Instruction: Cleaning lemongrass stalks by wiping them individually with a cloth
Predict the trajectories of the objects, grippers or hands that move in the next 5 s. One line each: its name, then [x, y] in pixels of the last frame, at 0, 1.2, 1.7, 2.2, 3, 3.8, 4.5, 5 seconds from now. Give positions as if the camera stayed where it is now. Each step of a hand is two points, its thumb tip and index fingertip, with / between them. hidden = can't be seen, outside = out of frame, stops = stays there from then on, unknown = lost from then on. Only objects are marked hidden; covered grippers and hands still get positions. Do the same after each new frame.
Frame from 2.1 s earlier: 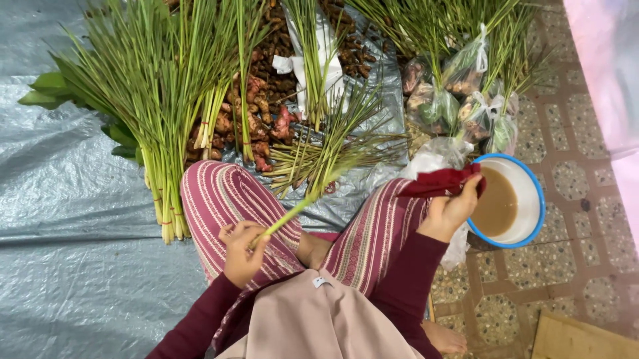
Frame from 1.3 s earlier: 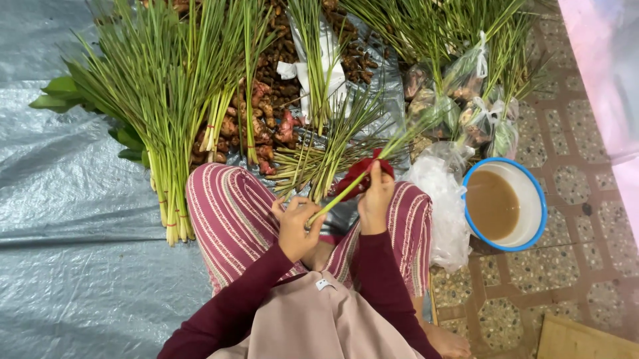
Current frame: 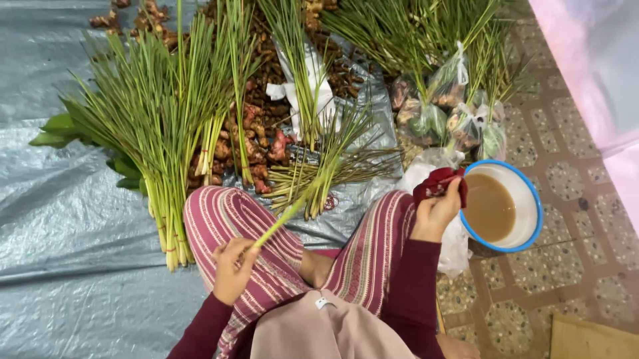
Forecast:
red cloth: [437, 183] [355, 197] [367, 193] [355, 194] [442, 184] [369, 198] [349, 200] [347, 215]
pale green lemongrass stalk: [305, 199] [367, 191] [367, 200] [358, 200] [353, 220] [403, 168] [397, 155] [346, 126]
left hand: [258, 250]/[262, 249] [338, 229]/[335, 229] [325, 240]/[325, 243] [305, 251]/[308, 256] [265, 265]/[272, 268] [340, 228]/[346, 232] [333, 218]/[336, 232] [337, 196]/[342, 201]
right hand: [457, 181]/[457, 174] [372, 186]/[366, 195] [380, 185]/[374, 192] [370, 185]/[362, 194] [474, 187]/[465, 174] [370, 199]/[363, 208] [347, 204]/[340, 212] [326, 218]/[325, 198]

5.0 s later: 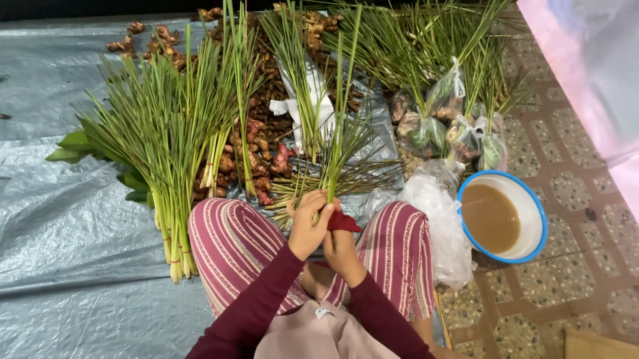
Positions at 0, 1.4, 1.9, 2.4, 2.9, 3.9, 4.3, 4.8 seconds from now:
red cloth: [341, 221] [340, 226] [337, 225] [336, 225] [336, 232] [343, 230] [330, 228] [332, 226]
pale green lemongrass stalk: [337, 135] [311, 140] [309, 146] [307, 149] [323, 141] [344, 149] [290, 146] [290, 142]
left hand: [330, 203]/[336, 208] [328, 197]/[326, 211] [326, 198]/[325, 210] [325, 196]/[324, 209] [327, 198]/[330, 210] [336, 209]/[338, 222] [311, 194]/[316, 206] [311, 196]/[319, 209]
right hand: [321, 225]/[319, 205] [323, 234]/[321, 235] [321, 236]/[324, 242] [319, 232]/[324, 244] [324, 239]/[329, 256] [331, 232]/[324, 224] [315, 237]/[312, 233] [317, 236]/[318, 239]

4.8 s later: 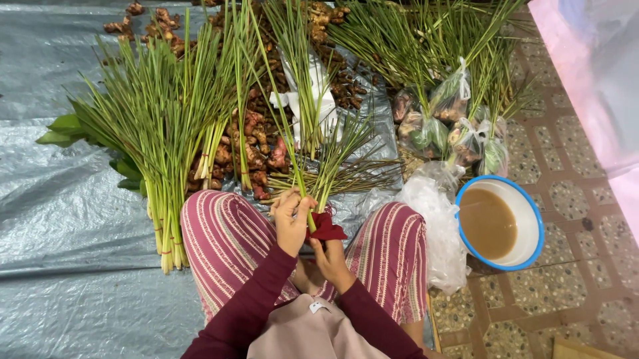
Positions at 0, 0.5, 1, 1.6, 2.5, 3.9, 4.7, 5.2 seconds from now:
red cloth: [326, 227] [330, 237] [330, 237] [337, 235] [325, 224] [340, 221] [319, 234] [338, 227]
pale green lemongrass stalk: [287, 140] [310, 143] [313, 148] [336, 155] [309, 144] [370, 152] [194, 115] [258, 137]
left hand: [306, 197]/[313, 211] [318, 207]/[323, 223] [319, 209]/[325, 222] [328, 221]/[334, 226] [316, 205]/[315, 218] [332, 198]/[330, 207] [230, 157]/[237, 162] [269, 188]/[273, 195]
right hand: [311, 237]/[311, 240] [321, 235]/[315, 246] [322, 238]/[322, 253] [323, 239]/[320, 241] [313, 234]/[315, 240] [320, 228]/[320, 228] [316, 220]/[316, 216] [345, 208]/[342, 221]

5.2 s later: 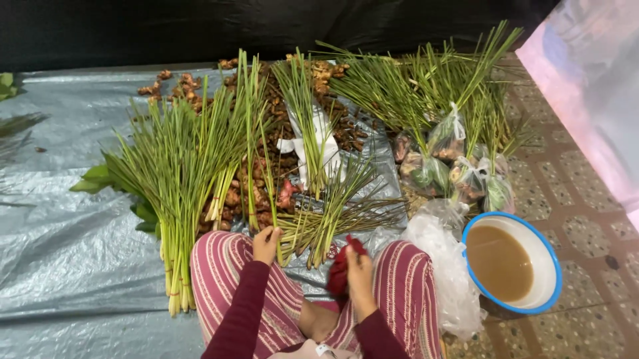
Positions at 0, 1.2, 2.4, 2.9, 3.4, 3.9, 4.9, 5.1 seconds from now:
red cloth: [342, 267] [369, 246] [365, 246] [365, 247] [366, 245] [365, 245] [360, 246] [351, 250]
pale green lemongrass stalk: [269, 179] [251, 160] stops
thin lemongrass stalk with brownish base: hidden hidden hidden hidden hidden [337, 208] [364, 187] [384, 205]
left hand: [277, 228]/[281, 235] [316, 159]/[312, 162] [317, 151]/[311, 146] [308, 231]/[316, 227] [312, 258]/[309, 254] [312, 263]/[307, 259] [334, 245]/[334, 237] [338, 256]/[340, 249]
right hand: [349, 248]/[347, 261] [376, 227]/[377, 237] [372, 231]/[372, 239] [370, 232]/[373, 241] [376, 230]/[374, 240] [373, 232]/[370, 242] [370, 240]/[362, 252] [344, 249]/[345, 256]

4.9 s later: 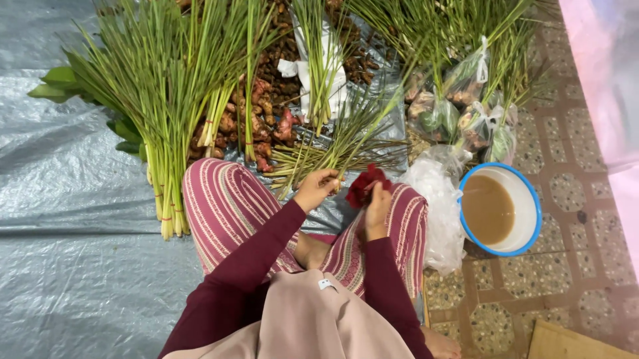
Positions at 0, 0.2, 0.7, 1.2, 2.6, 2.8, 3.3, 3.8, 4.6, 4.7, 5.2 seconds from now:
red cloth: [365, 184] [354, 187] [346, 180] [357, 181] [362, 177] [360, 185] [381, 185] [381, 185] [341, 183] [345, 185] [373, 188]
thin lemongrass stalk with brownish base: [377, 122] [395, 143] [376, 141] [368, 172] [377, 158] [370, 174] [374, 186] [351, 203] [366, 148] [371, 145] [381, 179]
left hand: [339, 181]/[340, 173] [342, 192]/[344, 185] [335, 200]/[336, 196] [328, 230]/[330, 225] [334, 205]/[335, 202] [332, 216]/[333, 212] [315, 236]/[316, 236] [279, 240]/[280, 243] [324, 200]/[325, 195] [328, 205]/[330, 200] [329, 230]/[332, 226]
right hand: [377, 179]/[366, 190] [348, 185]/[346, 193] [354, 166]/[351, 177] [376, 160]/[374, 168] [360, 173]/[358, 178] [370, 168]/[367, 176] [396, 168]/[391, 180] [409, 171]/[404, 174] [345, 174]/[344, 184] [346, 173]/[345, 183] [385, 169]/[384, 183]

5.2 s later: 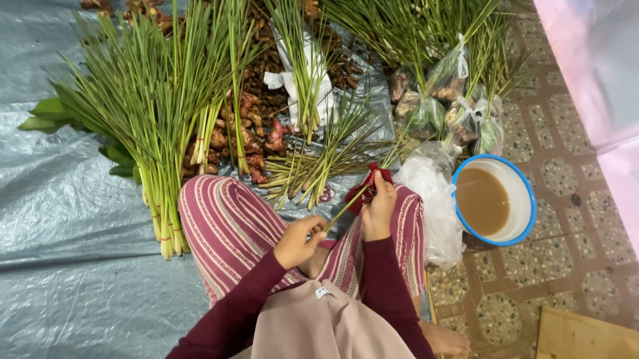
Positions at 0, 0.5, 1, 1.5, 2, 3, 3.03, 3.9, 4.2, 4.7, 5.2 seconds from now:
red cloth: [365, 190] [367, 182] [392, 160] [437, 158] [357, 176] [357, 176] [360, 174] [343, 178] [366, 181] [343, 196] [354, 194]
thin lemongrass stalk with brownish base: [372, 182] [377, 177] [377, 182] [367, 194] [379, 114] [384, 147] [386, 154] [367, 135] [378, 163] [375, 153] [380, 144]
left hand: [326, 236]/[329, 232] [325, 237]/[328, 232] [313, 250]/[315, 251] [298, 257]/[302, 257] [338, 181]/[341, 176] [340, 213]/[344, 207] [339, 217]/[343, 210] [331, 202]/[328, 196] [328, 235]/[327, 228] [330, 211]/[333, 202] [327, 190]/[335, 174]
right hand: [376, 171]/[376, 185] [389, 159]/[387, 172] [417, 140]/[411, 149] [474, 151]/[468, 147] [354, 175]/[346, 182] [381, 156]/[371, 168] [385, 154]/[377, 165] [334, 167]/[334, 184] [377, 163]/[372, 175] [343, 188]/[340, 193] [342, 192]/[338, 210]

